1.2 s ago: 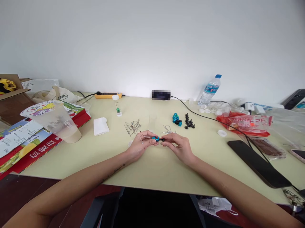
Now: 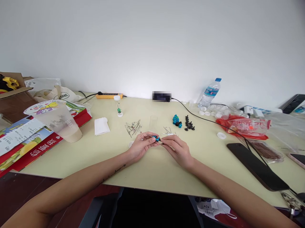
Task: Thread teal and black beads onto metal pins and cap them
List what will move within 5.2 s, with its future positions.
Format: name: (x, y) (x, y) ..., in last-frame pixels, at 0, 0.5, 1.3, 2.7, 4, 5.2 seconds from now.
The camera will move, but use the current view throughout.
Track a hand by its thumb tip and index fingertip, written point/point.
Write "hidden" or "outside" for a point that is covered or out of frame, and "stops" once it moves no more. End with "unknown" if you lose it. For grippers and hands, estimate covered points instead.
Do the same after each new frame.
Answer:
right hand: (165, 145)/(161, 142) (165, 146)/(160, 143) (165, 142)/(162, 136) stops

